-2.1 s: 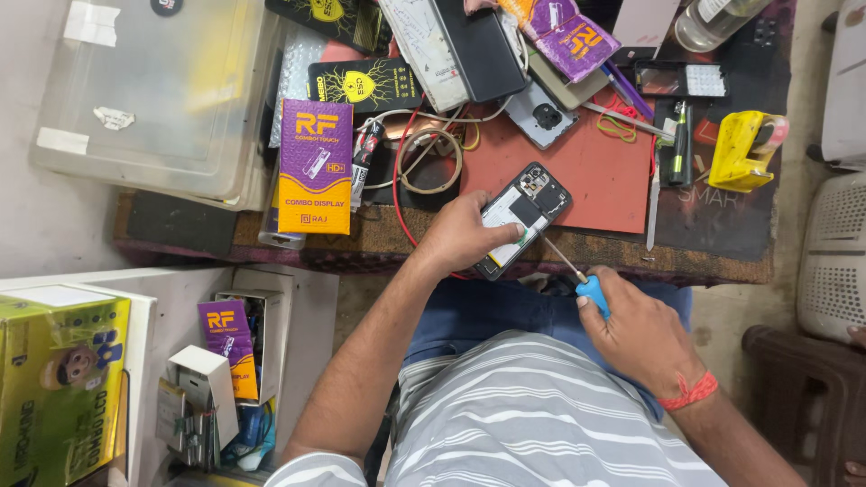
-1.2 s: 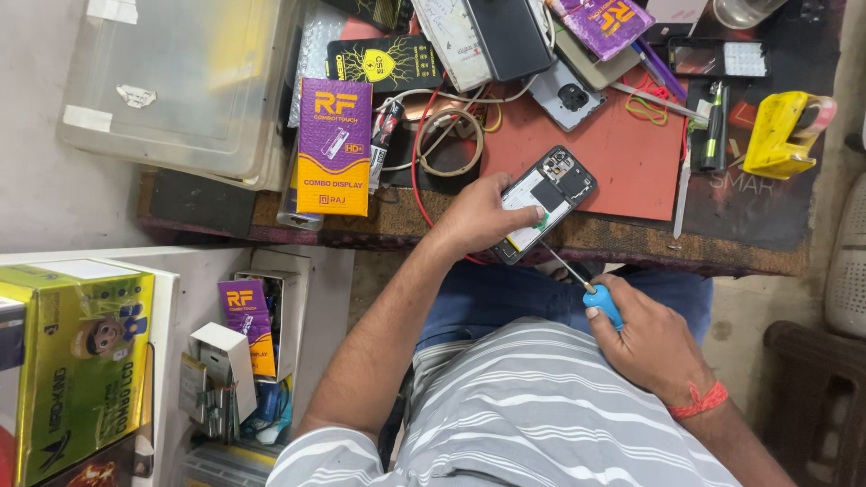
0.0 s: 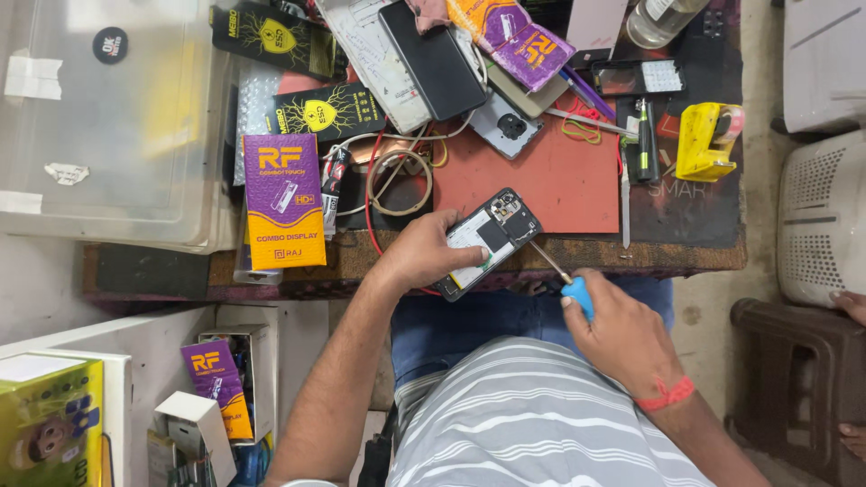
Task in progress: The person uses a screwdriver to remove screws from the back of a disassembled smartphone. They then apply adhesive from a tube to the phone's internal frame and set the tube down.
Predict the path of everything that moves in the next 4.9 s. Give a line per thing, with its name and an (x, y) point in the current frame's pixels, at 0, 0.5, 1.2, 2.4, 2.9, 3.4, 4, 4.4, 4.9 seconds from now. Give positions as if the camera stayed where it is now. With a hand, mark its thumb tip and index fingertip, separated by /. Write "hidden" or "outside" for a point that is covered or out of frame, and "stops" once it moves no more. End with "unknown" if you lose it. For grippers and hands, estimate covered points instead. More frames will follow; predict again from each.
disassembled smartphone: (486, 243) (476, 244) (469, 243) (453, 236) (442, 212) (435, 213) (426, 218) (425, 221) (423, 228)
blue electric screwdriver tool: (578, 294) (559, 304) (560, 298) (566, 298) (567, 282) (552, 289) (532, 306) (531, 309) (538, 301)
left hand: (482, 258)/(470, 231) (469, 260)/(454, 237) (465, 260)/(450, 232) (447, 243)/(440, 196) (474, 285)/(478, 196) (477, 272)/(467, 200) (468, 278)/(458, 208) stops
right hand: (571, 301)/(581, 280) (553, 307)/(563, 283) (552, 307)/(563, 281) (556, 302)/(571, 273) (559, 294)/(554, 245) (542, 298)/(544, 256) (525, 317)/(522, 276) (525, 317)/(521, 275) (525, 304)/(544, 264)

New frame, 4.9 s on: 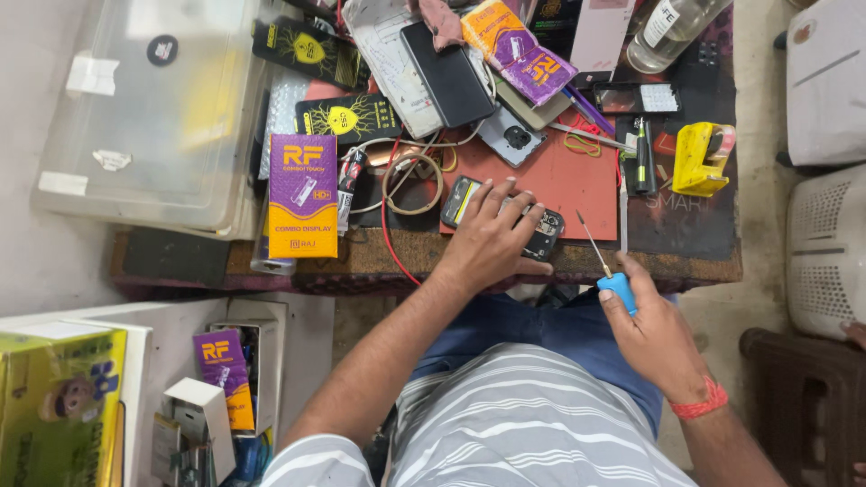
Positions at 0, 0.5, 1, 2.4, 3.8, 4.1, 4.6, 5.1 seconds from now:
disassembled smartphone: (502, 219) (492, 214) (491, 209) (493, 214) (495, 214) (503, 213) (516, 218) (527, 219)
blue electric screwdriver tool: (617, 289) (573, 273) (568, 268) (568, 271) (571, 267) (596, 271) (620, 280) (629, 287)
left hand: (547, 272)/(535, 204) (547, 256)/(561, 214) (547, 250)/(566, 209) (550, 251)/(564, 217) (552, 249)/(569, 214) (503, 251)/(501, 177) (522, 285)/(557, 214) (579, 289)/(600, 236)
right hand: (606, 292)/(620, 255) (563, 276)/(587, 248) (556, 269)/(580, 245) (557, 272)/(577, 250) (560, 265)/(577, 245) (585, 273)/(606, 249) (606, 290)/(622, 251) (618, 295)/(626, 261)

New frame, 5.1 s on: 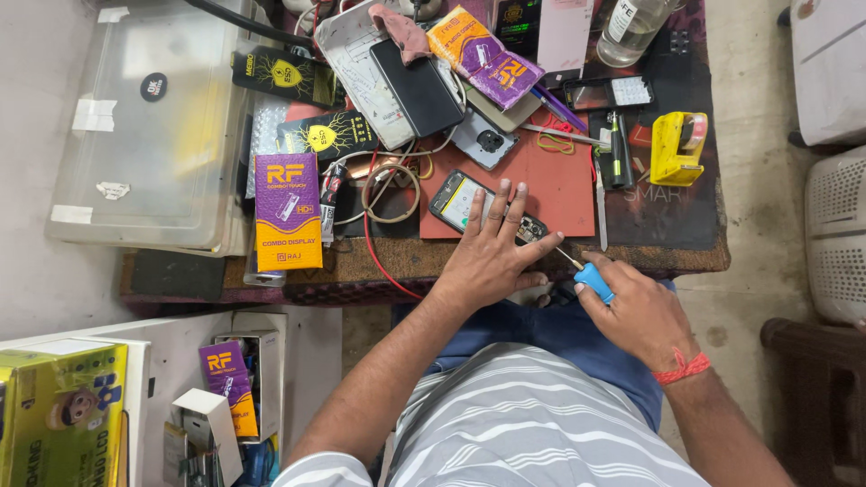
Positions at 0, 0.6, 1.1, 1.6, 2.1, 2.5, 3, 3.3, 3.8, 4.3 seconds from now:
disassembled smartphone: (490, 219) (478, 219) (475, 220) (473, 222) (466, 221) (465, 222) (464, 223) (465, 224) stops
blue electric screwdriver tool: (593, 280) (582, 276) (578, 275) (578, 280) (570, 263) (550, 248) (546, 252) (548, 252) (551, 254) (558, 252)
left hand: (545, 284)/(560, 231) (520, 260)/(545, 228) (514, 259)/(544, 224) (515, 262)/(545, 224) (525, 274)/(522, 213) (517, 263)/(508, 206) (515, 263)/(509, 204) (516, 262)/(510, 208) (520, 265)/(513, 211) (524, 270)/(506, 201)
right hand: (581, 289)/(590, 254) (569, 281)/(576, 246) (565, 281)/(574, 250) (566, 285)/(576, 253) (556, 272)/(565, 234) (538, 257)/(544, 226) (534, 260)/(540, 230) (537, 259)/(543, 229) (540, 263)/(546, 232) (544, 258)/(550, 226)

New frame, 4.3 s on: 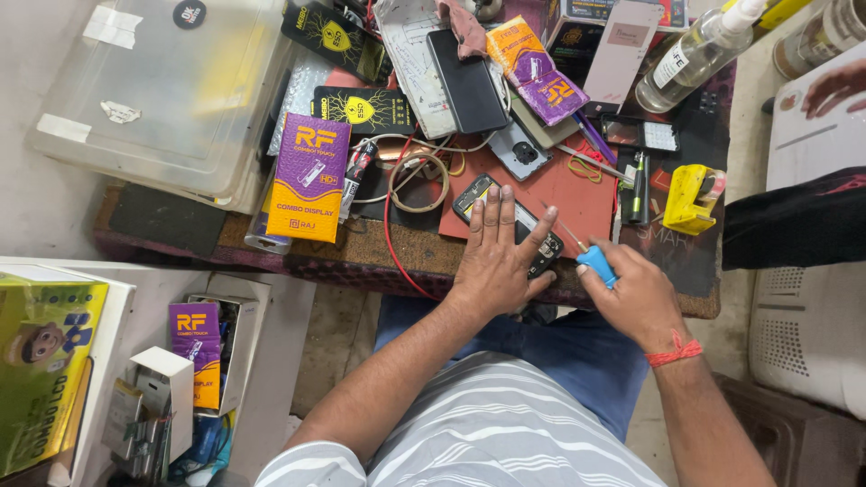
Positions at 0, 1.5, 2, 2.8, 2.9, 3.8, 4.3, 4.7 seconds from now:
disassembled smartphone: (507, 225) (512, 231) (509, 230) (503, 249) (505, 251) (489, 236) stops
blue electric screwdriver tool: (597, 264) (571, 265) (556, 253) (547, 311) (572, 308) (555, 307) (556, 312) (563, 310)
left hand: (555, 276)/(555, 204) (550, 289)/(541, 207) (544, 285)/(538, 208) (530, 311)/(523, 238) (525, 304)/(526, 244) (483, 264)/(478, 224) (480, 259)/(478, 224) (478, 259)/(479, 224)
right hand: (583, 267)/(592, 237) (560, 272)/(573, 244) (546, 262)/(559, 233) (551, 298)/(534, 286) (570, 295)/(559, 276) (542, 309)/(558, 284) (547, 313)/(563, 288) (553, 313)/(568, 288)

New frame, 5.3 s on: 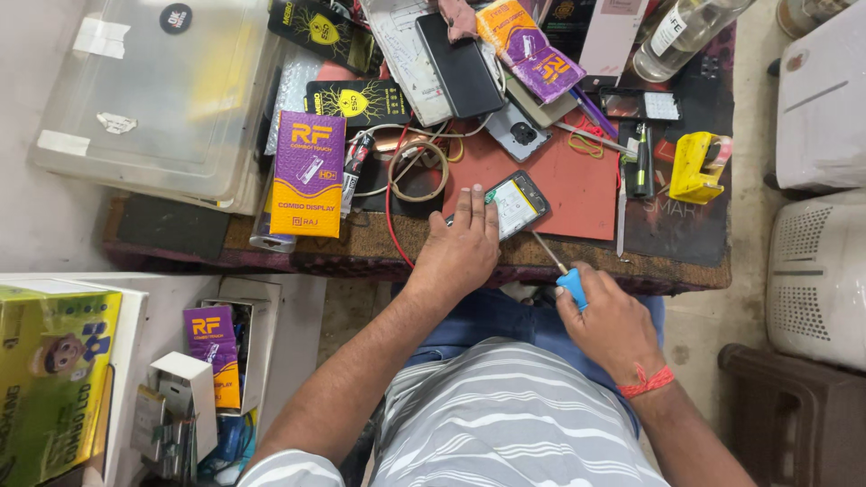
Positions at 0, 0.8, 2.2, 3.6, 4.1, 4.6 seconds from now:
disassembled smartphone: (494, 214) (531, 222) (554, 209) (502, 166) (494, 154) (494, 154)
blue electric screwdriver tool: (572, 287) (641, 151) (669, 165) (648, 160) stops
black and green precision screwdriver: (641, 157) hidden (704, 222) (594, 269) (596, 265) (607, 230)
left hand: (486, 236)/(485, 201) (521, 258)/(540, 192) (706, 179)/(635, 112) (512, 195)/(514, 157) (586, 218)/(586, 226) (597, 196)/(582, 199)
right hand: (563, 291)/(576, 263) (628, 171)/(660, 119) (739, 251)/(723, 221) (592, 252)/(603, 229) (595, 246)/(608, 223) (630, 216)/(635, 201)

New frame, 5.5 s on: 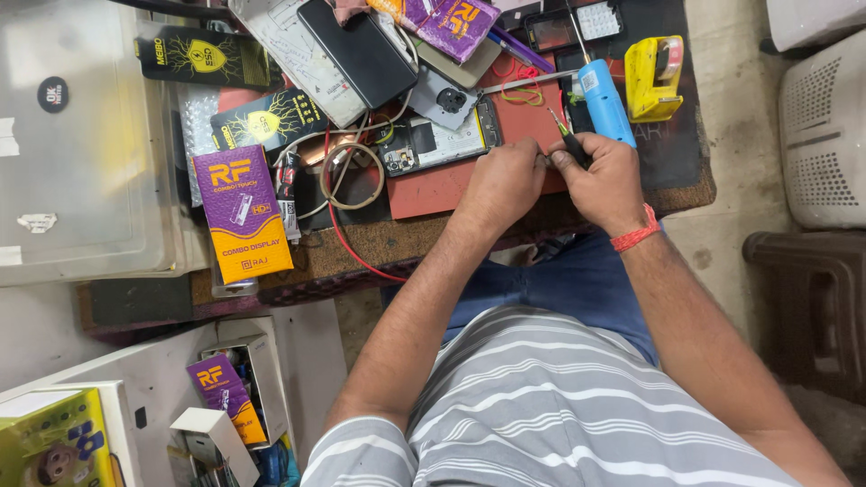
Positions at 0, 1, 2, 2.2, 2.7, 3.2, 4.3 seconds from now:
disassembled smartphone: (438, 138) (438, 138) (438, 138) (438, 138) (438, 138) (438, 138) (382, 144)
black and green precision screwdriver: (572, 143) (568, 140) (569, 117) (567, 116) (652, 222) (686, 201) (358, 134)
left hand: (541, 158)/(529, 162) (538, 150)/(534, 137) (527, 135)/(529, 108) (513, 143)/(518, 130) (537, 144)/(538, 143) (573, 132)/(563, 125) (334, 196)/(326, 187)
right hand: (555, 154)/(553, 149) (541, 144)/(539, 137) (540, 134)/(540, 125) (574, 120)/(556, 112) (641, 229)/(641, 203) (689, 206)/(677, 188) (382, 171)/(372, 122)

